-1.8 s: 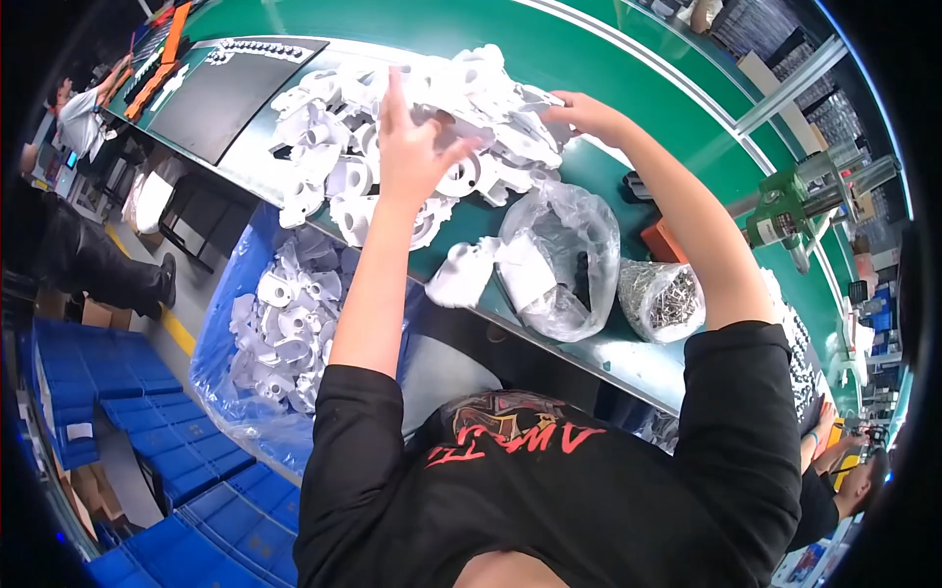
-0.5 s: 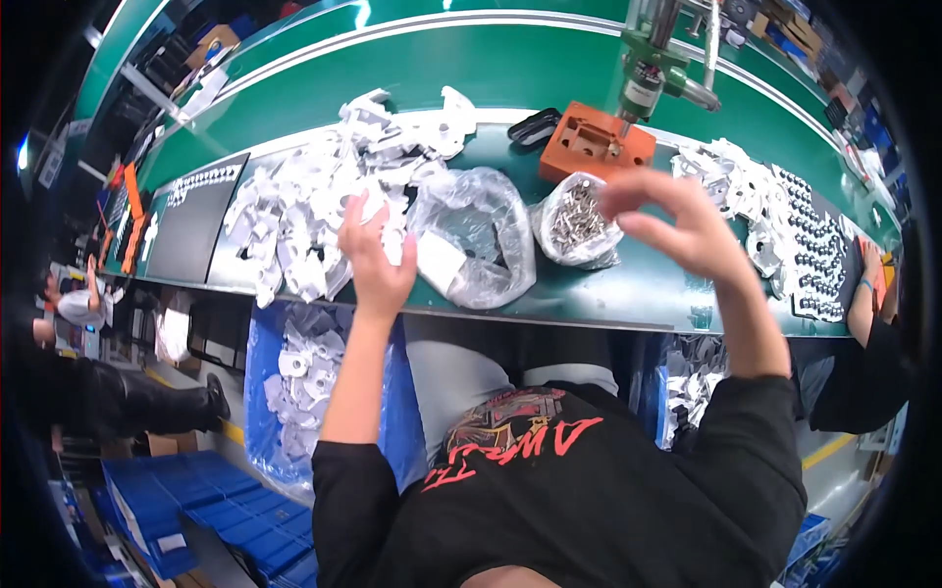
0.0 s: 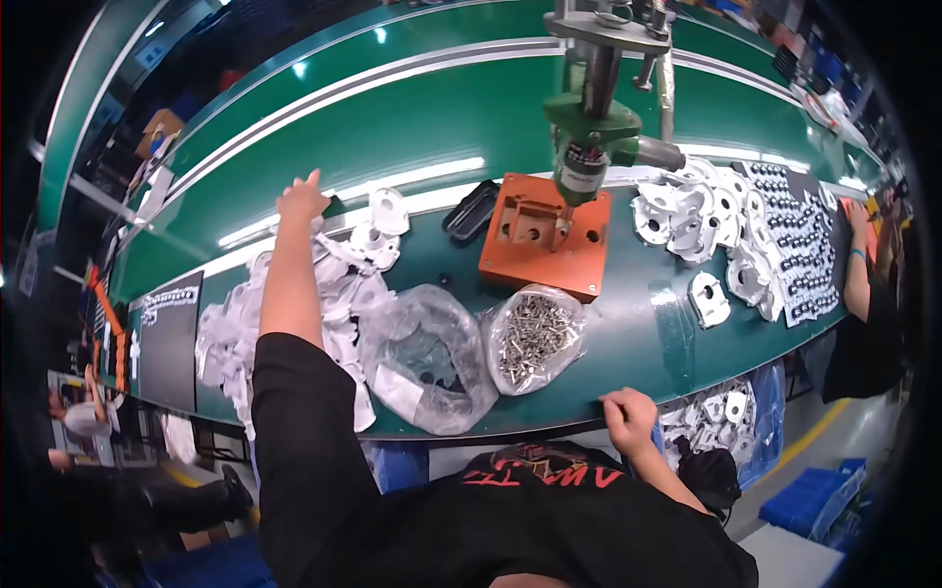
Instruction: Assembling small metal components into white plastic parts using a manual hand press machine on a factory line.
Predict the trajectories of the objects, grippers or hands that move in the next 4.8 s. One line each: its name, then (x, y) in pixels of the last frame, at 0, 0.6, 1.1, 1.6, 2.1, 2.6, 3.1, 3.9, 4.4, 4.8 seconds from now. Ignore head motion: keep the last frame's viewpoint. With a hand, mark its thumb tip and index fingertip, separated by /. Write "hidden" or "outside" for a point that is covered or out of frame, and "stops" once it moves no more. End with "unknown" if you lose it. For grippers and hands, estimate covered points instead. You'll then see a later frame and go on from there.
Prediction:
white plastic housing with spout: (389, 212) (389, 212) (394, 205) (464, 253) (521, 307) (498, 229) (547, 219) (540, 223) stops
white plastic cover plate: (708, 298) (708, 298) (705, 297) (714, 311) (548, 320) (504, 239) (549, 230) (539, 233) stops
small black cap: hidden hidden hidden hidden hidden hidden hidden hidden (453, 325) (528, 193)
small metal pin: hidden hidden hidden hidden hidden hidden hidden (524, 311) (544, 290) (580, 286)
left hand: (321, 199)/(313, 173) (350, 219)/(339, 218) (380, 192)/(368, 183) (440, 280)/(437, 223) (502, 359)/(501, 320) (477, 249)/(467, 253) (535, 238)/(541, 230) (431, 369)/(433, 359) (446, 319)/(458, 323) (526, 195)/(520, 190)
right hand: (607, 399)/(606, 399) (634, 378)/(633, 380) (699, 317)/(715, 307) (704, 317)/(727, 312) (523, 372)/(572, 278) (540, 350)/(549, 298) (533, 346)/(523, 325) (531, 314)/(535, 303) (552, 296)/(549, 286) (588, 290)/(582, 276)

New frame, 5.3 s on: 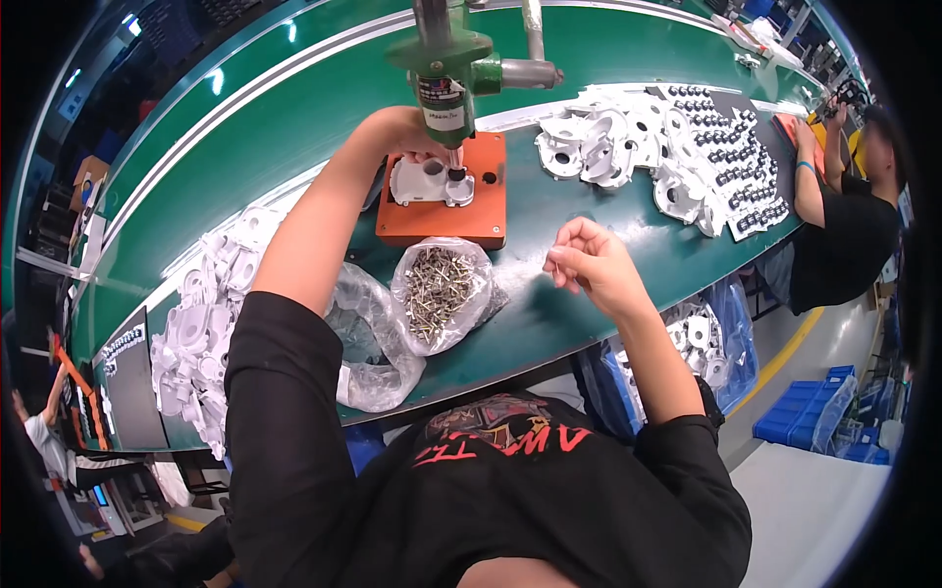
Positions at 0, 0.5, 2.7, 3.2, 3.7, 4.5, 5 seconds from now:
white plastic housing with spout: (430, 179) (437, 179) (408, 189) (429, 185) (333, 128) (240, 165) (240, 165)
white plastic cover plate: (430, 190) (437, 190) (403, 199) (426, 199) (335, 135) (230, 181) (230, 181)
white plastic housing with spout: hidden hidden hidden (248, 233) (245, 241) (241, 253) (234, 258)
white plastic cover plate: hidden hidden hidden hidden (673, 196) (689, 185) (585, 219)
press lever with red knob: (533, 26) (533, 26) (527, 141) (522, 12) (505, 27) stops
small metal pin: (546, 265) (490, 186) hidden hidden hidden hidden hidden
left hand: (447, 158)/(447, 157) (407, 175)/(410, 157) (418, 216)/(431, 195) (444, 175)/(432, 147) (348, 131)/(329, 123) (256, 279)/(248, 260) (200, 254)/(212, 229)
right hand: (555, 249)/(554, 245) (504, 188)/(500, 178) (470, 371)/(488, 350) outside (674, 147)/(678, 126) (715, 163)/(722, 155) (617, 198)/(591, 178)

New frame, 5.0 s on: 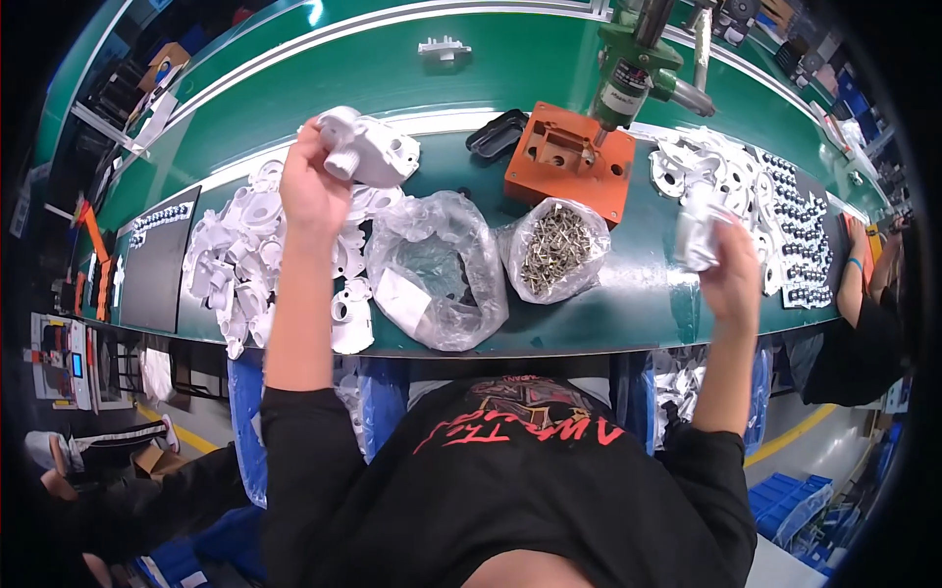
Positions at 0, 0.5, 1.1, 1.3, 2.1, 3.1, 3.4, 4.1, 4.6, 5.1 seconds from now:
white plastic housing with spout: (358, 147) (472, 248) (452, 232) (450, 241) (509, 196) (573, 149) (577, 147) (567, 151) stops
white plastic cover plate: (701, 228) (508, 256) (510, 237) (505, 252) (555, 195) (574, 159) (579, 158) (566, 161) stops
small metal pin: hidden hidden hidden hidden hidden hidden hidden hidden (565, 236) (611, 215)
left hand: (321, 129)/(343, 111) (370, 179)/(464, 199) (439, 205)/(455, 187) (475, 223)/(461, 211) (537, 266)/(490, 206) (557, 160)/(560, 152) (561, 160)/(561, 154) (477, 252)/(476, 244) (442, 282)/(450, 276) (553, 116)/(544, 126)
right hand: (723, 222)/(706, 200) (530, 237)/(500, 232) (541, 225)/(515, 225) (535, 231)/(513, 230) (585, 185)/(581, 167) (566, 261)/(569, 240) (562, 262)/(562, 250) (561, 254)/(564, 244) (572, 239)/(576, 233) (629, 234)/(614, 213)

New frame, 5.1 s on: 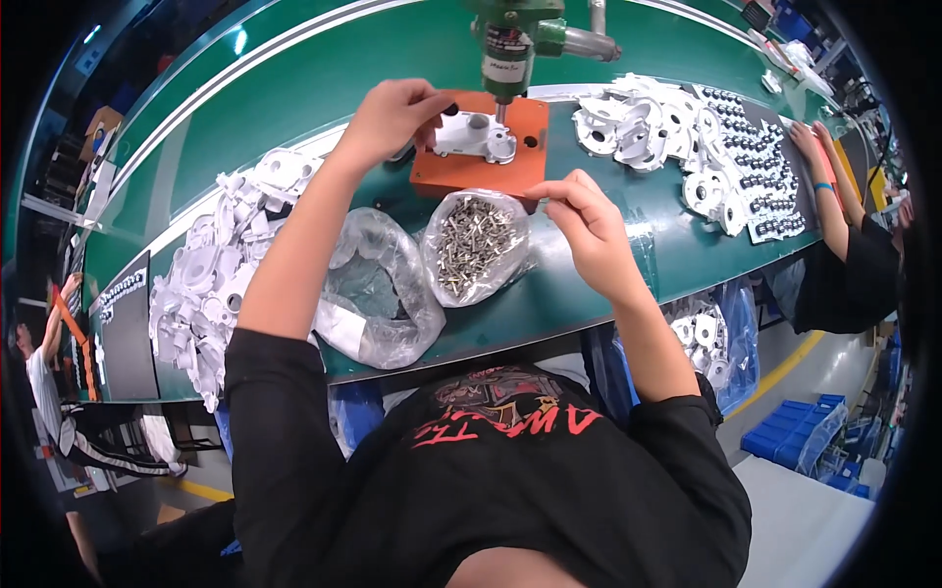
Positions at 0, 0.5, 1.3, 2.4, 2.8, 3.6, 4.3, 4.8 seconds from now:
white plastic housing with spout: (474, 135) (474, 135) (472, 131) (459, 134) (450, 134) (482, 130) (326, 80) (326, 80)
white plastic cover plate: (474, 147) (474, 147) (475, 141) (466, 142) (457, 142) (489, 141) (415, 59) (415, 59)
white plastic housing with spout: (289, 171) (289, 171) (289, 171) (289, 171) (289, 171) (289, 171) (307, 174) (329, 118)
press lever with red knob: (598, 15) (598, 15) (598, 15) outside (608, 83) (600, 14) stops
small black cap: (450, 109) (496, 129) (492, 136) (492, 136) (492, 136) (493, 124) hidden hidden
small metal pin: (525, 194) (575, 196) (496, 128) hidden hidden hidden hidden hidden
left hand: (447, 103)/(442, 114) (488, 117)/(479, 109) (465, 158)/(469, 141) (470, 158)/(474, 149) (463, 164)/(468, 150) (490, 138)/(468, 101) (318, 170)/(312, 158) (304, 100)/(330, 94)
right hand: (550, 210)/(529, 191) (589, 196)/(585, 182) (500, 128)/(505, 119) outside (497, 124)/(525, 121) (670, 15)/(656, 7) (715, 209)/(705, 167) (699, 200)/(709, 158)

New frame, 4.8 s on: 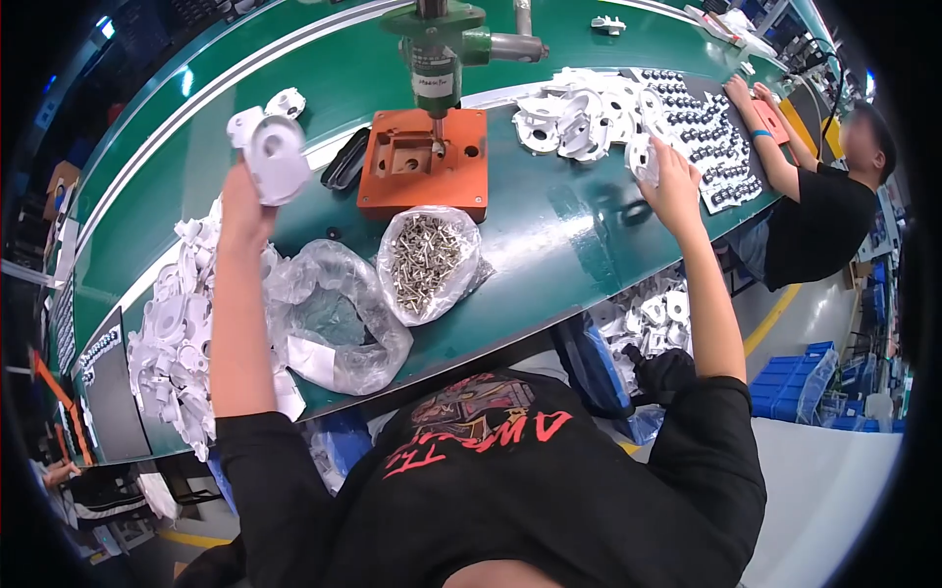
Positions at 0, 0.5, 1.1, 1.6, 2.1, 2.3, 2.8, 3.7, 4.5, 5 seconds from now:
white plastic housing with spout: (272, 156) (447, 226) (407, 178) (400, 138) (421, 150) (416, 151) stops
white plastic cover plate: (643, 159) (491, 206) (453, 174) (409, 145) (426, 159) (422, 159) (413, 162) stops
small black cap: hidden hidden hidden hidden hidden hidden hidden (331, 219) (440, 143) (439, 148)
small metal pin: hidden hidden hidden hidden hidden hidden (454, 239) (455, 222) (528, 190) (470, 150)
left hand: (248, 140)/(273, 131) (443, 190)/(467, 181) (420, 208)/(404, 174) (379, 166)/(377, 155) (400, 172)/(408, 158) (398, 172)/(401, 158) (375, 321)/(365, 306) (339, 214)/(330, 220) (434, 136)/(428, 131) (428, 128)/(427, 123)
right hand: (648, 180)/(653, 137) (501, 260)/(506, 151) (442, 227)/(479, 120) (451, 262)/(443, 248) (456, 259)/(452, 249) (454, 254)/(452, 248) (461, 241)/(460, 231) (475, 225)/(461, 220) (540, 192)/(529, 188) (486, 151)/(477, 144)

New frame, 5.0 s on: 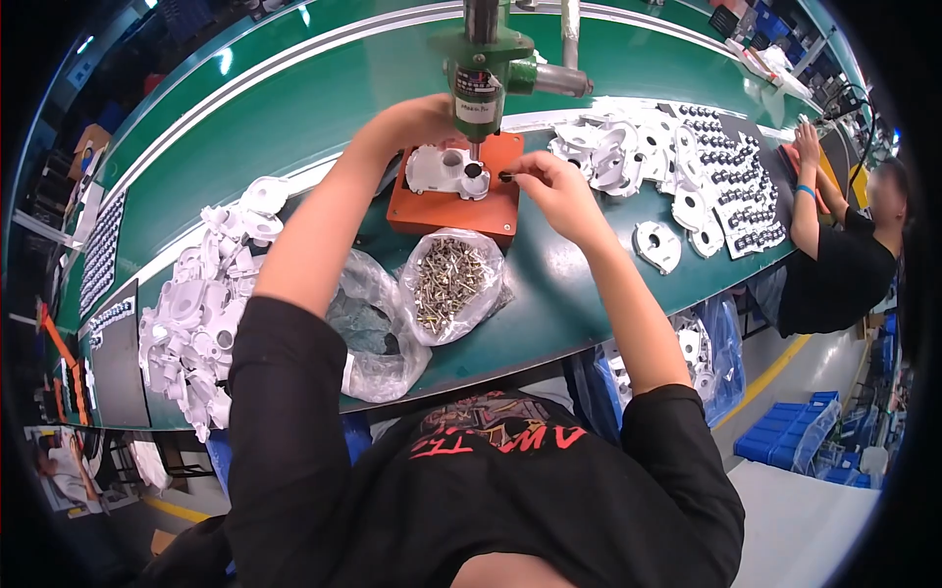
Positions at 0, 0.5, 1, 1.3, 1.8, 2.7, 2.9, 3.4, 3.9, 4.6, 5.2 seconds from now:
white plastic housing with spout: (446, 171) (449, 168) (451, 168) (451, 169) (452, 170) (450, 169) (461, 167) (455, 167) (474, 162) (401, 170) (314, 115)
white plastic cover plate: (446, 182) (455, 179) (456, 178) (456, 178) (457, 179) (456, 178) (467, 176) (459, 179) (480, 171) (405, 177) (315, 109)
press lever with red knob: (570, 29) (570, 29) (570, 29) (570, 29) (570, 29) (563, 3) (554, 13) (576, 180) outside (570, 9) (570, 9)
small metal pin: (503, 175) (481, 160) (481, 160) (479, 162) (483, 163) hidden hidden hidden hidden hidden hidden
left hand: (464, 147)/(464, 141) (443, 199)/(461, 176) (439, 199)/(444, 169) (441, 200)/(445, 172) (443, 201)/(446, 174) (455, 196)/(455, 178) (465, 196)/(466, 179) (460, 191)/(452, 170) (481, 165)/(473, 130) (392, 166)/(402, 145) (307, 132)/(273, 114)
right hand: (520, 178)/(512, 169) (485, 161)/(479, 145) (481, 165)/(474, 149) (477, 167)/(473, 151) (489, 163)/(487, 152) unknown

